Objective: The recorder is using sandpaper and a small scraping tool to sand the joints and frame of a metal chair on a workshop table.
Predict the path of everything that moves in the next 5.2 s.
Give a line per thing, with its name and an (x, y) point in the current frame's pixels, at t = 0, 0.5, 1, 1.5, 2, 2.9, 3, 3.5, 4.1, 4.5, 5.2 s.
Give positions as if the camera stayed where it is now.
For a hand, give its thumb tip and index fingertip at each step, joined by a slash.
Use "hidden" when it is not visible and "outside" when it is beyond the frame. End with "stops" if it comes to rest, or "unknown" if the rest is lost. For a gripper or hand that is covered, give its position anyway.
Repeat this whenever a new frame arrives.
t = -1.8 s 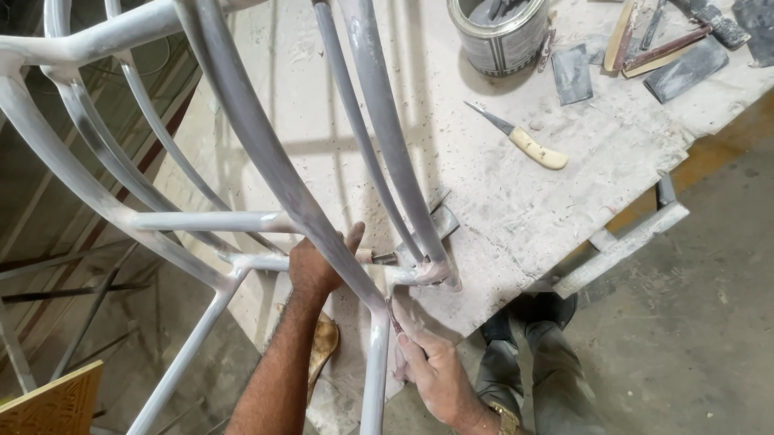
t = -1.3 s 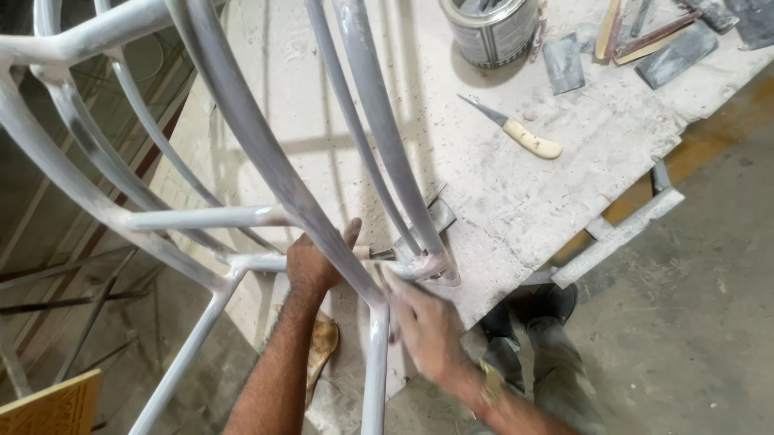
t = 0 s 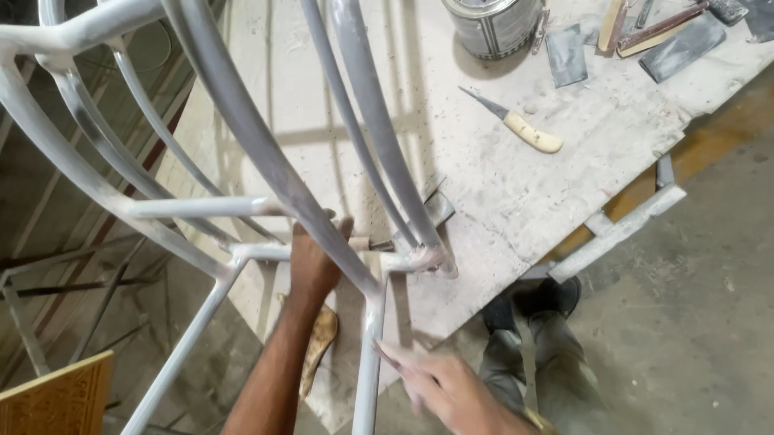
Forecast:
gray tubular metal chair frame: (294, 196) (258, 218) (263, 202) (261, 208) (241, 243) (227, 255) (226, 252) (229, 258) (211, 254) (199, 227) (215, 235)
narrow folded sandpaper strip: (389, 356) (475, 337) (420, 301) (394, 275) (374, 263) (380, 259) (380, 264) (378, 247) (398, 271) (366, 260) (378, 274)
left hand: (350, 230)/(347, 220) (364, 322)/(359, 298) (369, 291)/(374, 289) (377, 299)/(370, 293) (382, 347)/(366, 324) (388, 345)/(366, 318) (386, 342)/(365, 316) (385, 341)/(362, 320) (377, 301)/(363, 287) (373, 280)/(359, 276) (370, 290)/(355, 289)
right hand: (407, 368)/(382, 340) (489, 350)/(470, 328) (434, 311)/(421, 286) (412, 290)/(398, 271) (390, 272)/(381, 255) (397, 262)/(380, 255) (401, 277)/(385, 260) (396, 252)/(380, 240) (413, 276)/(397, 269) (377, 267)/(369, 268) (407, 287)/(384, 257)

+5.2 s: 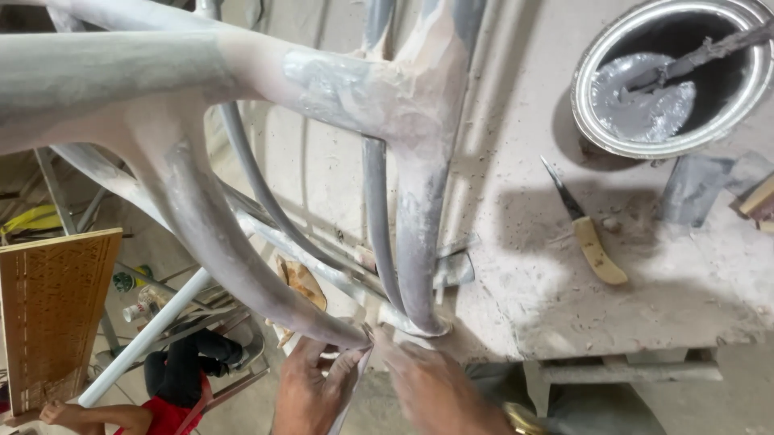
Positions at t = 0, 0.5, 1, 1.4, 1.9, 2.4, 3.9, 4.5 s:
gray tubular metal chair frame: (212, 242) (221, 247) (240, 241) (286, 243) (346, 243) (329, 245) (347, 229) (351, 227)
narrow folded sandpaper strip: (371, 337) (408, 359) (408, 359) (413, 349) (410, 349) (392, 339) (386, 321) (388, 318)
left hand: (360, 347)/(347, 330) (366, 360)/(344, 315) (366, 378)/(363, 299) (371, 380)/(377, 321) (358, 367)/(377, 330) (369, 321)/(376, 292) (365, 304)/(362, 295) (363, 301)/(363, 294)
right hand: (395, 366)/(385, 316) (426, 378)/(412, 349) (423, 374)/(413, 346) (425, 377)/(427, 356) (417, 367)/(417, 330) (404, 371)/(407, 335) (399, 359)/(393, 321) (394, 355)/(395, 313)

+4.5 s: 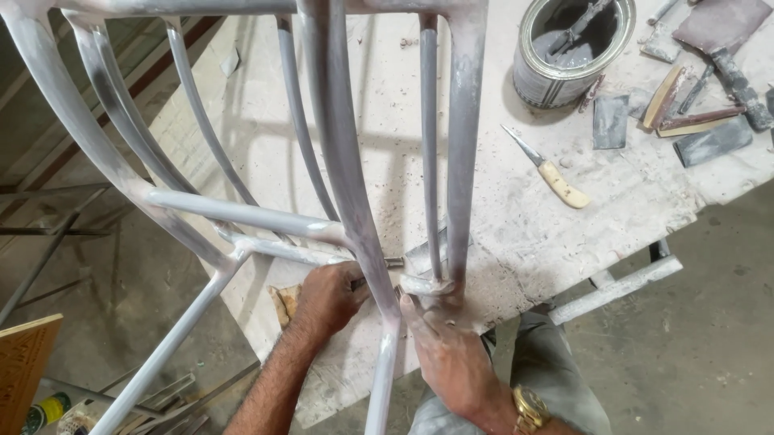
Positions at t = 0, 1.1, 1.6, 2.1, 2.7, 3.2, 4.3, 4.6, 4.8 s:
gray tubular metal chair frame: (354, 220) (354, 228) (363, 223) (364, 223) (373, 222) (391, 208) (430, 201) (411, 217) (422, 214)
narrow folded sandpaper strip: (403, 298) (431, 323) (405, 279) (447, 328) (445, 322) (461, 336) (464, 296) (454, 289) (431, 279)
left hand: (377, 286)/(373, 283) (383, 309)/(391, 282) (385, 333)/(380, 312) (397, 348)/(390, 335) (432, 370)/(420, 350) (424, 315)/(424, 284) (422, 304)/(437, 288) (408, 327)/(421, 309) (407, 304)/(406, 275)
right hand: (416, 332)/(408, 291) (453, 351)/(438, 314) (421, 320)/(420, 317) (461, 351)/(449, 322) (458, 344)/(449, 311) (462, 364)/(459, 324) (478, 308)/(465, 283) (453, 285)/(440, 279) (460, 279)/(454, 284)

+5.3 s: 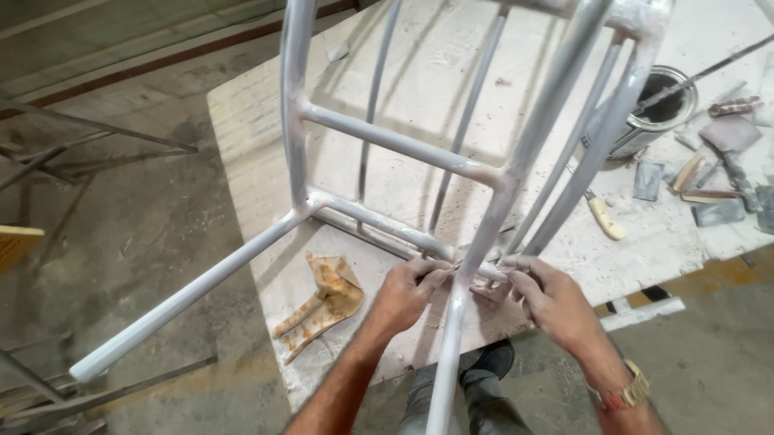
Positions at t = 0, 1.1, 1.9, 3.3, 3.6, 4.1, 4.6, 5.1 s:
gray tubular metal chair frame: (508, 181) (496, 165) (496, 165) (504, 156) stops
narrow folded sandpaper strip: (505, 269) (481, 377) (513, 302) (491, 257) (488, 254) (489, 252) (492, 249) (496, 250)
left hand: (446, 272)/(452, 274) (470, 368)/(472, 374) (402, 301)/(393, 283) (447, 202)/(412, 212) (448, 204)/(409, 216) (451, 202)/(415, 214) stops
right hand: (511, 275)/(504, 266) (493, 386)/(487, 370) (529, 315)/(515, 275) (508, 278)/(489, 249) (507, 274)/(486, 246) (506, 264)/(489, 244) (514, 266)/(490, 242) (519, 277)/(502, 246)

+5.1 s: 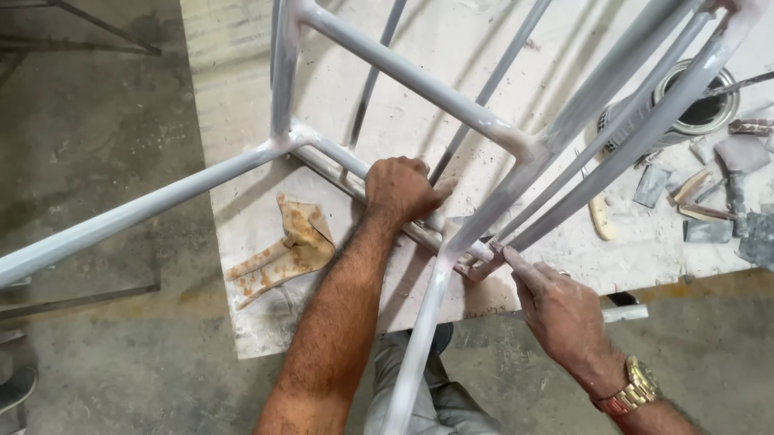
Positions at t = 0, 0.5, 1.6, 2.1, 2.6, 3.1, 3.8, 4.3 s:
narrow folded sandpaper strip: (498, 251) (479, 239) (475, 289) (488, 241) (498, 255) (519, 277) (518, 273) (499, 254)
right hand: (516, 284)/(506, 249) (480, 278)/(478, 235) (490, 311)/(478, 270) (492, 262)/(485, 232) (520, 283)/(494, 243) (532, 297)/(505, 256) (545, 291)/(538, 279) (517, 289)/(502, 255)

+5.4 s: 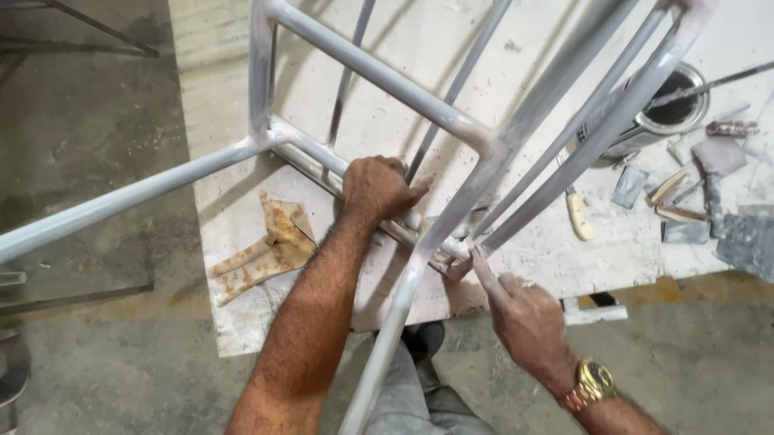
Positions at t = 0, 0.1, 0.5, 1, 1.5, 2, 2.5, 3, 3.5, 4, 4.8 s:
gray tubular metal chair frame: (495, 149) (496, 150) (506, 141) (515, 157) (513, 153) (519, 155) (512, 152) (507, 158) stops
narrow folded sandpaper strip: (484, 271) (481, 271) (472, 258) (463, 244) (469, 243) (493, 227) (482, 234) (478, 239) (497, 217) (462, 242) (466, 242)
right hand: (496, 291)/(483, 253) (490, 294)/(477, 258) (460, 264)/(461, 252) (479, 266)/(473, 235) (490, 262)/(478, 240) (520, 259)/(493, 224) (514, 259)/(472, 230) (518, 251)/(481, 224) (527, 239)/(479, 214) (486, 252)/(480, 238) (462, 256)/(471, 250)

